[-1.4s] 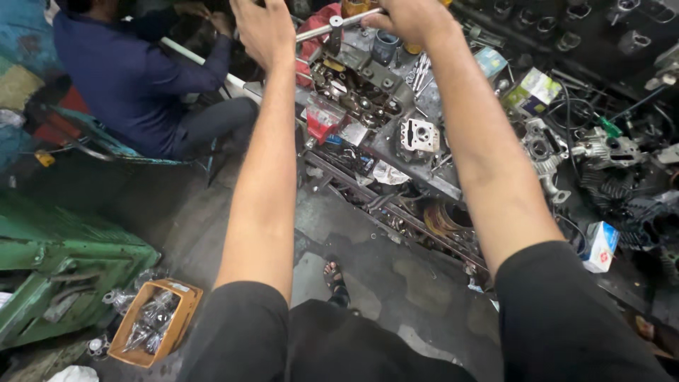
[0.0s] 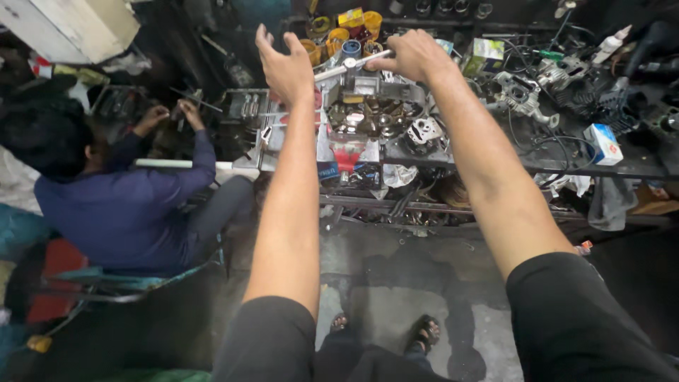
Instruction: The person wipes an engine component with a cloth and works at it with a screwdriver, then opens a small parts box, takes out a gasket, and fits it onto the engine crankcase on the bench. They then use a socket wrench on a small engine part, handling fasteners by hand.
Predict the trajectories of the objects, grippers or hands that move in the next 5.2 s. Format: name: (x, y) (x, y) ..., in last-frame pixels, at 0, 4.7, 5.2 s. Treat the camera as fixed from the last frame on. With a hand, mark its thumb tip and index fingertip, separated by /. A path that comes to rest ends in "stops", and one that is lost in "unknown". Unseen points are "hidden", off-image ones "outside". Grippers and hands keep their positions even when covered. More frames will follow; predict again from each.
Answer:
metal T-handle wrench: (350, 65) (348, 63) (371, 68)
left hand: (281, 17)/(248, 6) (333, 14)/(323, 26) (357, 83)/(343, 68)
right hand: (358, 66)/(393, 54) (367, 69)/(397, 61) (414, 273)/(427, 267)

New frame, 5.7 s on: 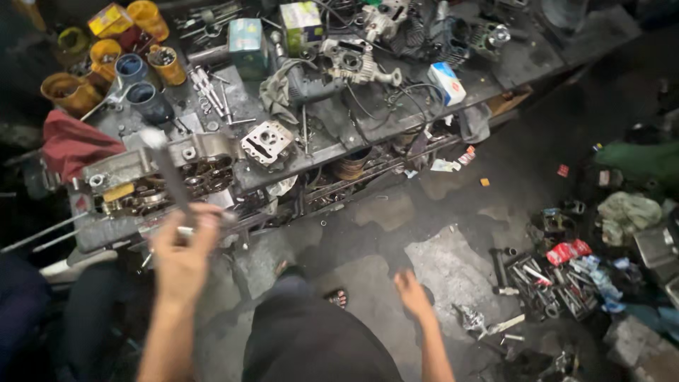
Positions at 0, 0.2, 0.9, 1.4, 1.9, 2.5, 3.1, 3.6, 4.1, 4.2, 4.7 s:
metal T-handle wrench: (178, 196) (271, 220) (283, 138) (238, 115) (242, 102) stops
grey cloth rag: (278, 93) (278, 93) (266, 90) (375, 47) (349, 121) (273, 154) (91, 195) (128, 286) (113, 252) (75, 194) (187, 315)
left hand: (209, 223)/(213, 218) (283, 232)/(285, 229) (285, 145)/(276, 138) (248, 103)/(243, 101) (339, 138)/(329, 127) (314, 233)/(302, 228) (242, 332)/(238, 322) (208, 318)/(206, 307) (210, 315)/(207, 305) (211, 310)/(208, 301) (206, 333)/(192, 326)
right hand: (389, 267)/(394, 265) (382, 188)/(380, 183) (275, 89)/(271, 75) (388, 46)/(375, 39) (356, 132)/(347, 123) (279, 174)/(270, 170) (152, 195)/(136, 185) (183, 255)/(154, 267) (175, 234)/(136, 228) (134, 194)/(93, 173) (183, 304)/(176, 298)

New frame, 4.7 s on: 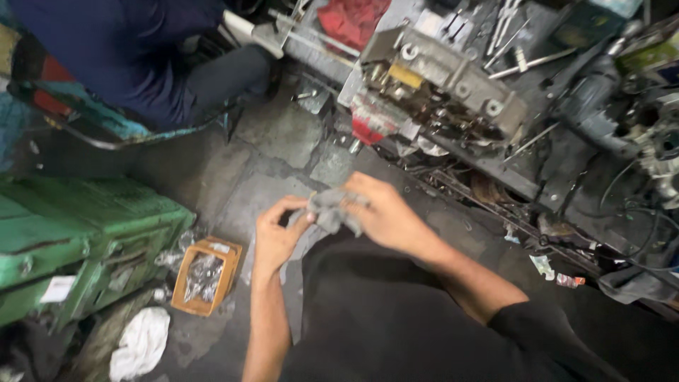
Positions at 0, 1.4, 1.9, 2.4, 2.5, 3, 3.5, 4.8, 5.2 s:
grey cloth rag: (332, 210) (409, 192) (402, 196) (405, 198) (409, 195) (374, 189) (376, 167) (401, 127) (401, 117)
green-handled screwdriver: hidden hidden hidden hidden outside (458, 242) (372, 244) (388, 194) (401, 178)
left hand: (315, 220)/(311, 203) (409, 210)/(399, 198) (398, 188)/(391, 185) (403, 191)/(393, 193) (411, 193)/(401, 195) (386, 182)/(385, 182) (369, 188)/(371, 179) (409, 107)/(419, 119) (399, 101)/(410, 115)
right hand: (338, 201)/(335, 188) (535, 161)/(536, 163) unknown

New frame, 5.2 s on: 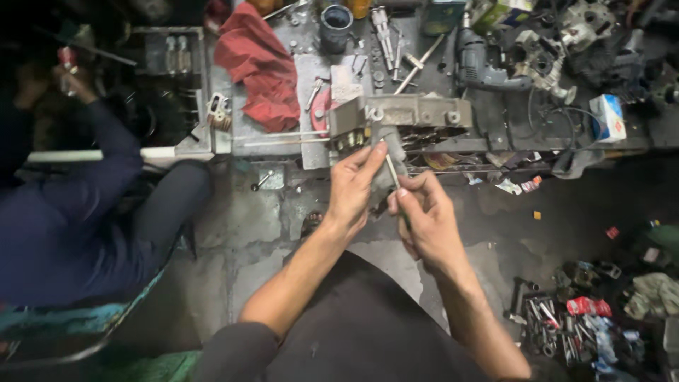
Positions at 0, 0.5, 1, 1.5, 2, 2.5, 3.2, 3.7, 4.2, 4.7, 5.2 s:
grey cloth rag: (387, 159) (378, 194) (407, 212) (417, 210) (396, 171) (396, 168) (392, 155) (373, 174) (367, 193) (385, 175) (390, 158)
green-handled screwdriver: (401, 199) (423, 256) (466, 249) (447, 273) (411, 220) (413, 221) (398, 197) (385, 233) (406, 258) (418, 237) (415, 218)
left hand: (380, 149)/(393, 154) (382, 207)/(378, 197) (375, 216)/(378, 201) (418, 215)/(420, 200) (377, 171)/(377, 163) (389, 173)/(401, 178) (375, 153)/(394, 162) (360, 194)/(369, 196) (367, 217)/(364, 211) (377, 183)/(376, 194) (389, 169)/(399, 179)
right hand: (403, 191)/(401, 186) (428, 241)/(423, 233) (471, 258)/(468, 247) (447, 284)/(447, 270) (416, 232)/(408, 206) (420, 233)/(408, 209) (402, 202)/(393, 186) (389, 241)/(378, 219) (409, 254)/(395, 231) (423, 235)/(410, 212) (417, 204)/(410, 200)

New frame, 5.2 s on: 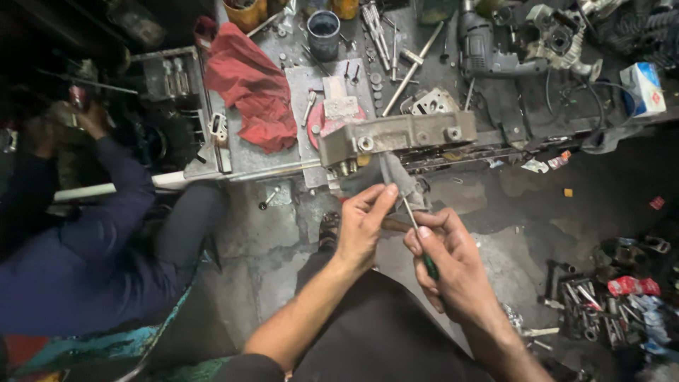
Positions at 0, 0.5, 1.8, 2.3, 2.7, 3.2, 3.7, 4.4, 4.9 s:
grey cloth rag: (390, 178) (385, 187) (404, 201) (371, 207) (373, 208) (379, 186) (402, 170) (361, 184) (369, 174)
green-handled screwdriver: (421, 244) (414, 251) (479, 300) (444, 286) (429, 275) (419, 247) (422, 231) (412, 266) (532, 302)
left hand: (390, 191)/(402, 200) (392, 220)/(401, 224) (407, 234)/(414, 216) (395, 236)/(387, 226) (401, 240)/(397, 219) (389, 205)/(384, 192) (391, 174)/(404, 187) (381, 232)/(389, 237) (534, 258)/(495, 236)
right hand: (422, 230)/(415, 224) (419, 257)/(418, 250) (483, 310)/(475, 284) (448, 298)/(440, 274) (432, 285)/(424, 261) (424, 254)/(425, 249) (423, 219)/(422, 218) (420, 278)/(421, 273) (535, 318)/(535, 308)

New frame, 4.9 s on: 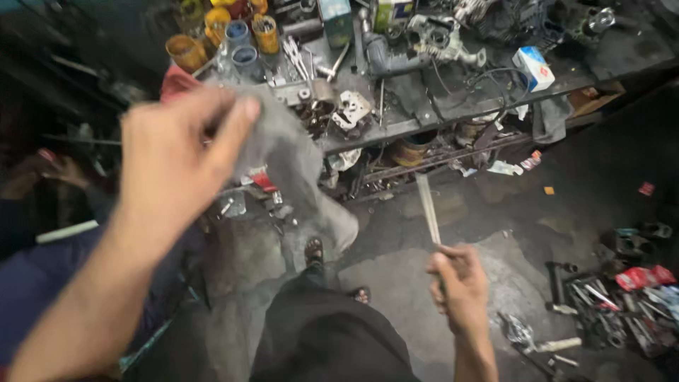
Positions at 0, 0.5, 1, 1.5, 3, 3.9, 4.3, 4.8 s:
grey cloth rag: (284, 159) outside (301, 43) (301, 43) (301, 43) (289, 29) (293, 23) (293, 23)
green-handled screwdriver: (437, 246) (479, 286) (471, 176) (355, 68) hidden hidden hidden (289, 60)
left hand: (253, 106)/(240, 104) outside (211, 1)/outside (161, 146)/(178, 151) unknown
right hand: (440, 260)/(443, 254) (484, 284)/(491, 276) (471, 176)/(477, 168) (354, 73)/(347, 56) (274, 37)/(263, 33) (292, 34)/(291, 22) (285, 45)/(281, 35) (326, 9)/(321, 2)

